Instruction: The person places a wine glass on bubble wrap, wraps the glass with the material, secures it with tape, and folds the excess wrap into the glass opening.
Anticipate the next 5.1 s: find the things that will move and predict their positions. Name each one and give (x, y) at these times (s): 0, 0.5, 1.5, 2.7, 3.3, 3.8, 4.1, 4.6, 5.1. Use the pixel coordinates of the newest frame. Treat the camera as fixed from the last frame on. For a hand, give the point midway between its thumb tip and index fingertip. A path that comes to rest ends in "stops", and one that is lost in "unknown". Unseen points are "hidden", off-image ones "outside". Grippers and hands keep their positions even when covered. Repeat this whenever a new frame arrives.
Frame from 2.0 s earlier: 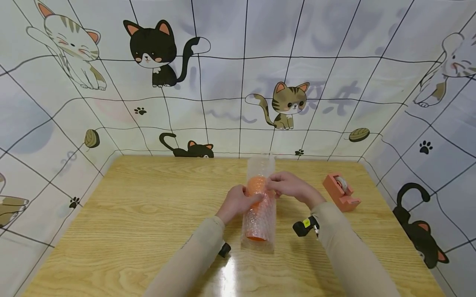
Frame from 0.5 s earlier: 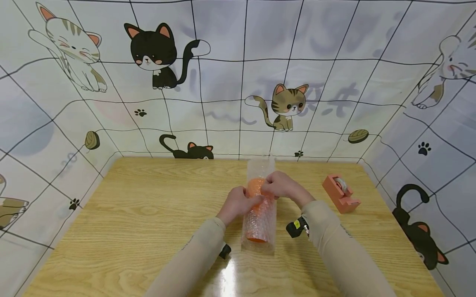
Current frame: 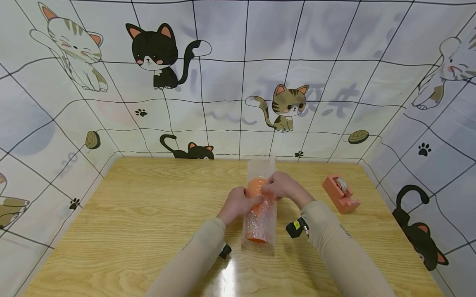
left hand: (259, 199) (259, 199) (258, 199) (258, 198) (257, 198) (257, 196) (257, 198) (258, 196) (258, 190)

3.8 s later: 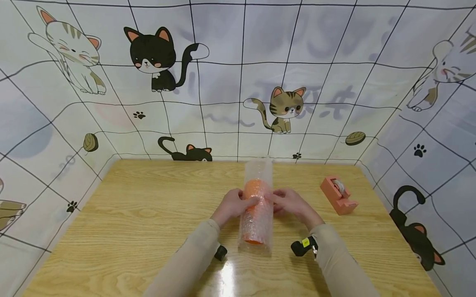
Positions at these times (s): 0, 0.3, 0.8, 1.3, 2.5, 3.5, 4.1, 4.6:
orange cup in bubble wrap: (257, 210) (256, 210) (256, 209) (255, 204) (255, 198) stops
left hand: (255, 198) (255, 200) (256, 197) (256, 191) (254, 183) (252, 178) (251, 180) (251, 186)
right hand: (271, 195) (270, 196) (270, 193) (269, 187) (269, 182) (269, 179) (268, 182) (267, 187)

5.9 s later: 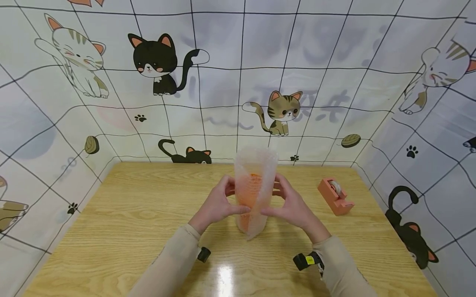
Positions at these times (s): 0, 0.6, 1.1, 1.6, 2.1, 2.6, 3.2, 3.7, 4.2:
left hand: (248, 198) (250, 192) (248, 182) (250, 180) (249, 185) (246, 185) (250, 183) stops

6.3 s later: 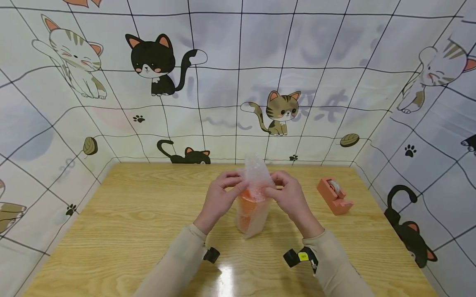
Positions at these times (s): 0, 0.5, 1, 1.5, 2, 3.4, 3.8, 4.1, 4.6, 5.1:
left hand: (251, 183) (249, 182) (248, 183) (248, 179) (250, 178) (247, 189) (246, 192) (250, 188) (256, 193) (257, 200)
right hand: (267, 188) (265, 185) (265, 183) (264, 188) (262, 190) stops

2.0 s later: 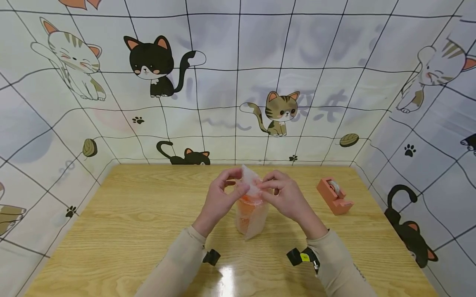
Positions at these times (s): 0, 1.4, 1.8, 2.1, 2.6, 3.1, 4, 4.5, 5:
left hand: (249, 178) (246, 190) (246, 192) (249, 189) (255, 194) (256, 201) (254, 206) stops

